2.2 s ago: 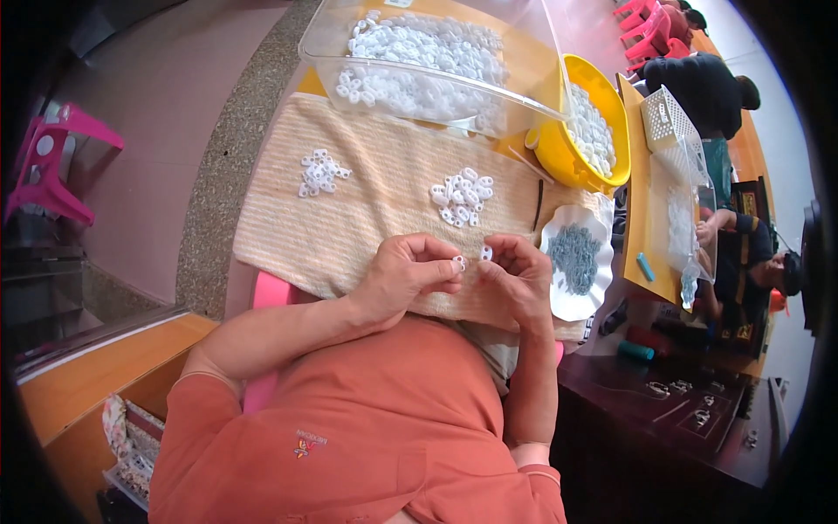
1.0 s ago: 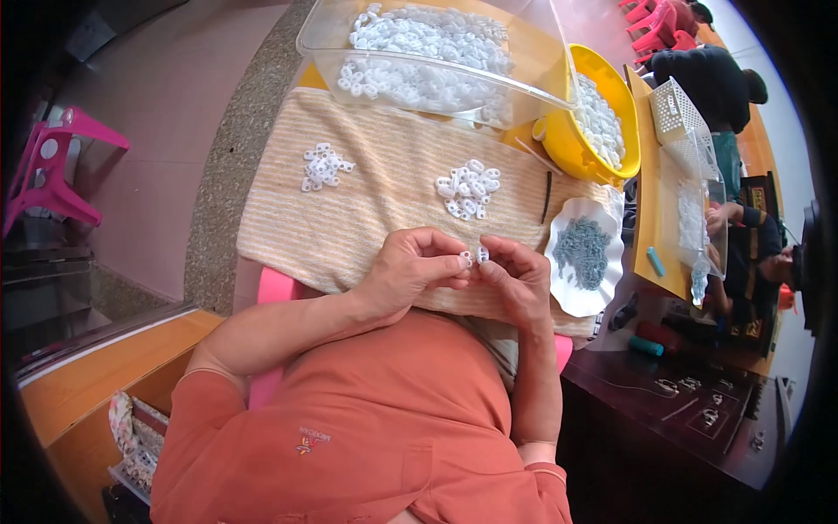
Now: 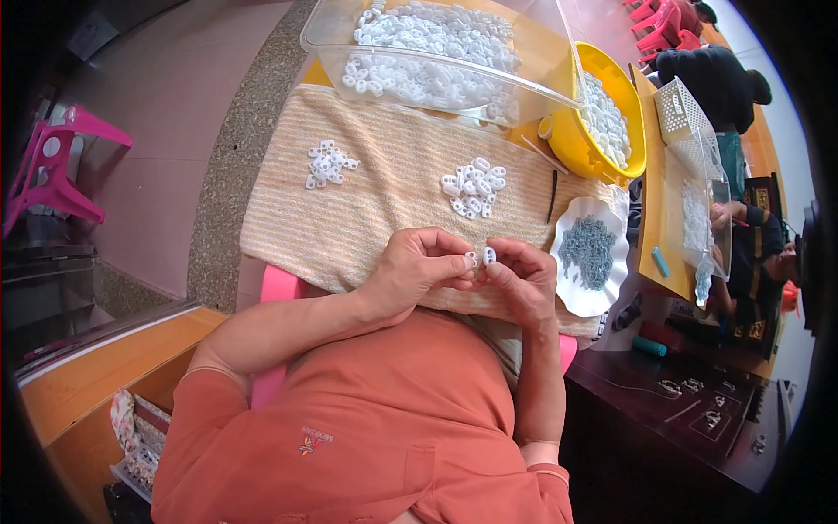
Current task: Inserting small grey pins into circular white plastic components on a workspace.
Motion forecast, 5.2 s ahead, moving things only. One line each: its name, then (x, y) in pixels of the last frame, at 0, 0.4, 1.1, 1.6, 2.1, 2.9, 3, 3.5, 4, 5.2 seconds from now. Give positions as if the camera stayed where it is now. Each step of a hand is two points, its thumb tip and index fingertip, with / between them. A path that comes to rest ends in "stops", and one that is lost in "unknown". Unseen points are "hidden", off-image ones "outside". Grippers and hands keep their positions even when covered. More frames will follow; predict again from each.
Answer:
white oval plastic shell: (490, 255) (487, 257) (485, 260) (485, 265) (485, 266) (485, 267) (489, 271) (572, 208) hidden hidden
left hand: (468, 258)/(470, 253) (469, 259)/(474, 253) (472, 265)/(477, 256) (475, 267)/(476, 264) (475, 268)/(475, 263) (477, 273)/(474, 272) (476, 273)/(474, 272) (472, 259)/(473, 262) (474, 254)/(475, 253) (465, 248)/(466, 244)
right hand: (490, 264)/(489, 243) (488, 268)/(487, 244) (487, 270)/(485, 246) (488, 272)/(485, 248) (482, 277)/(482, 251) (478, 282)/(479, 261) (481, 281)/(484, 264) (572, 211)/(573, 205) (551, 187)/(555, 176) (489, 221)/(493, 211)

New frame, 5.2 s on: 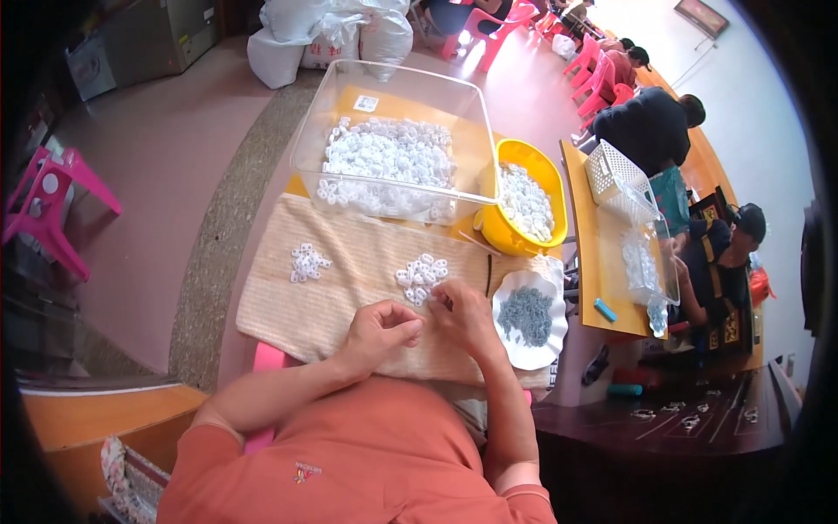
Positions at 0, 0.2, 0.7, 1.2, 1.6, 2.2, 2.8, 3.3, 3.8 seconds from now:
small white plastic insert: hidden hidden hidden (415, 319) (429, 329) stops
right hand: (437, 302)/(440, 294) (438, 308)/(440, 299) (424, 332)/(423, 322) (482, 342)/(485, 337) (527, 346)/(531, 341) (504, 336)/(506, 326) (459, 339)/(453, 335) (453, 334)/(453, 327) (443, 327)/(440, 323)

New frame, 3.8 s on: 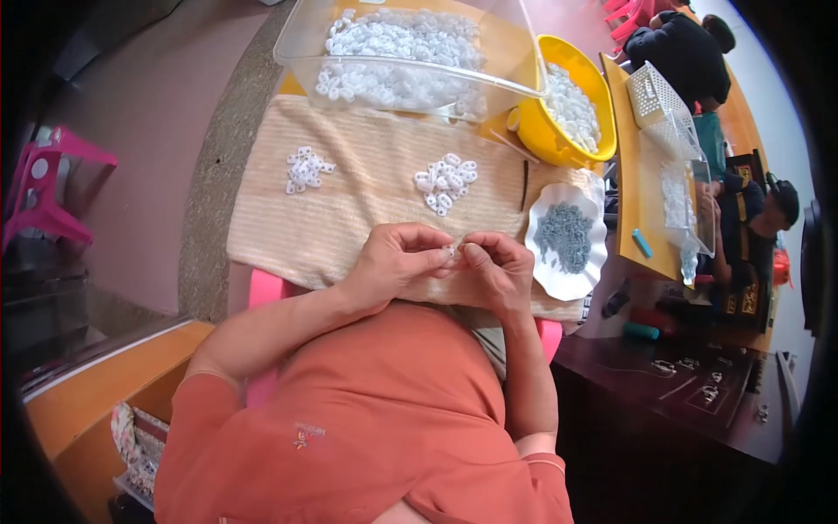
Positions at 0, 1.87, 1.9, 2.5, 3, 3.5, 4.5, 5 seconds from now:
right hand: (469, 246)/(465, 241) (459, 255)/(454, 253) (459, 255)/(454, 253) (460, 255)/(456, 250) (460, 252)/(458, 247) (451, 213)/(456, 198) (466, 216)/(466, 199) (466, 218)/(468, 197)

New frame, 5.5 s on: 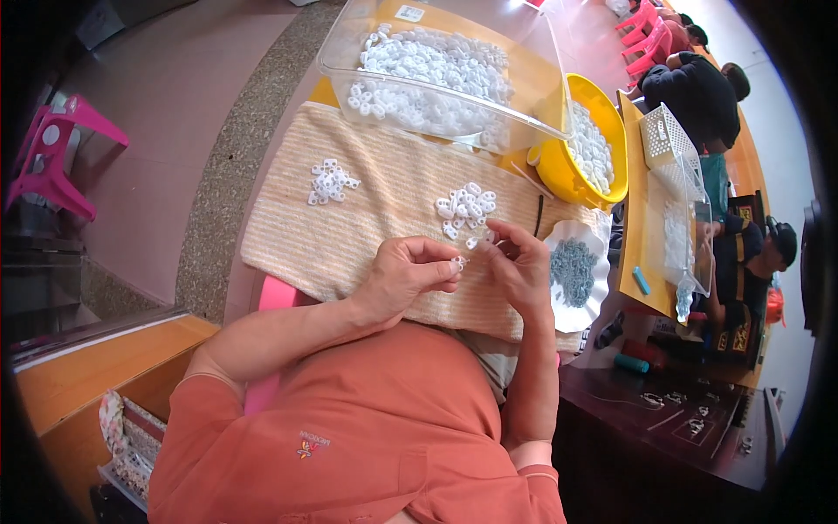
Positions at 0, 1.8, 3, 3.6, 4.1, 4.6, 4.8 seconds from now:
white oval plastic shell: (488, 236) (476, 264) (472, 268) (471, 273) (475, 275) (474, 278) (473, 281)
right hand: (486, 246)/(488, 225) (474, 275)/(475, 250) (471, 280)/(472, 254) (469, 284)/(470, 259) (474, 286)/(472, 261) (472, 290)/(472, 262) (470, 296)/(469, 267)

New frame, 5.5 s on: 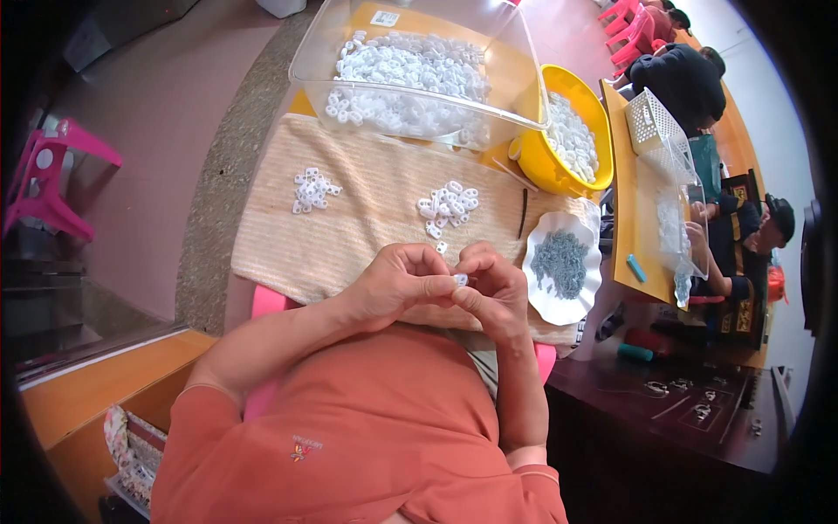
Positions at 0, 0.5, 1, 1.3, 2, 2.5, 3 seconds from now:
left hand: (449, 279)/(446, 279) (439, 262)/(436, 257) (340, 192)/(334, 182) (335, 192)/(329, 185) (334, 171)/(329, 171) (375, 206)/(374, 200) (396, 226)/(398, 221)
right hand: (450, 289)/(455, 271) (581, 177)/(590, 164) (553, 243)/(559, 226) (551, 261)/(557, 244) (577, 288)/(581, 278) (568, 300)/(569, 291) (551, 306)/(560, 296)

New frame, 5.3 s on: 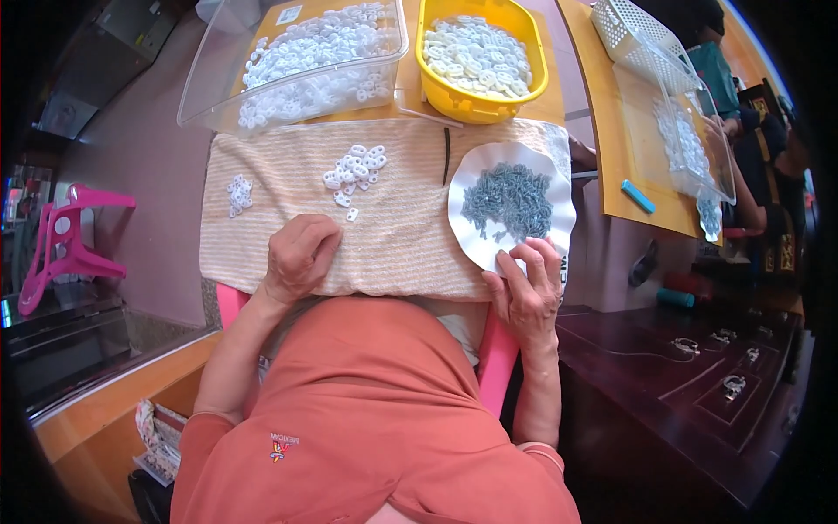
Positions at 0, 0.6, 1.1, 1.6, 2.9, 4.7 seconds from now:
small grey pin: hidden hidden hidden (458, 255) (368, 245) (373, 245)
right hand: (494, 272)/(505, 257) (502, 276)/(500, 266) (506, 281)/(501, 272) (462, 265)/(462, 260) (375, 246)/(373, 241) (377, 245)/(375, 243)

